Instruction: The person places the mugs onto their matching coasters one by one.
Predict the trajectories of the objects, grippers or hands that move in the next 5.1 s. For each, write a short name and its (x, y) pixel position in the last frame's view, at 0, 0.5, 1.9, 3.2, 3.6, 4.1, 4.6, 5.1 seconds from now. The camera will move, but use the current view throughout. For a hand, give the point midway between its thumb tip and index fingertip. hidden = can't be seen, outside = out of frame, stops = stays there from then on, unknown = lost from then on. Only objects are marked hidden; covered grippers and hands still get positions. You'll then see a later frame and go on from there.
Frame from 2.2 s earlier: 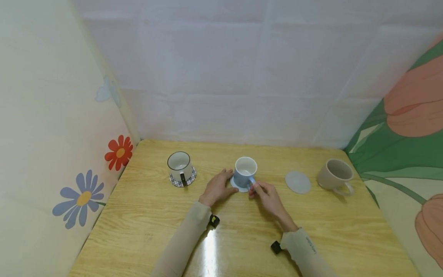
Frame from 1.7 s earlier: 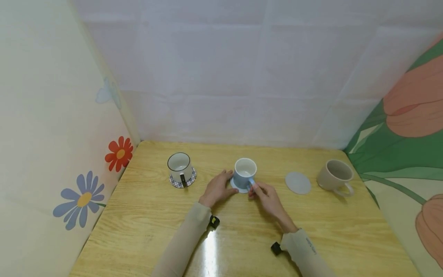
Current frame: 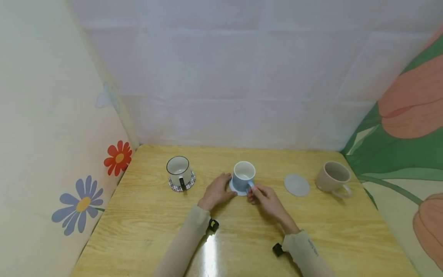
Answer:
left hand: (238, 186) (235, 181) (248, 170) (272, 174) (276, 177) (283, 178) (291, 180) (290, 181)
right hand: (254, 192) (256, 192) (283, 184) (306, 175) (316, 175) (327, 175) (335, 174) (341, 174)

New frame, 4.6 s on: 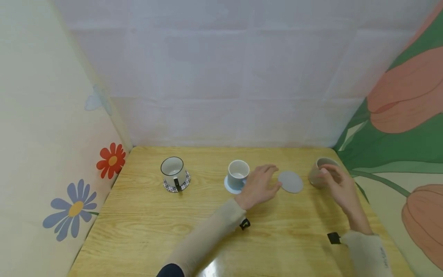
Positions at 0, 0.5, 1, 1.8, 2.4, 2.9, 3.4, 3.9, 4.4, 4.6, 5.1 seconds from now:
right hand: (327, 170) (333, 170) (341, 171) (352, 173) (353, 179) (346, 184) (340, 187) stops

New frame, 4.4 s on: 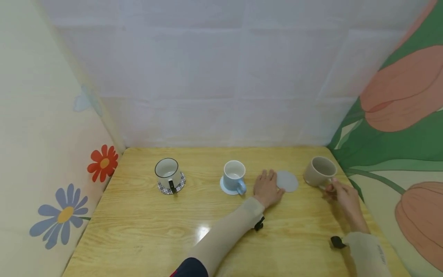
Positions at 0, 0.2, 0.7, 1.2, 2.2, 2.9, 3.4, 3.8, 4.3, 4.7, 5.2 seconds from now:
beige mug: (320, 172) (320, 172) (320, 171) (319, 172) (317, 170) (318, 169) (315, 168) (313, 169) (308, 169) (305, 169) (301, 170)
right hand: (335, 186) (335, 185) (337, 186) (335, 187) (333, 185) (334, 185) (331, 185) (329, 185) (326, 185) (323, 185) (318, 185)

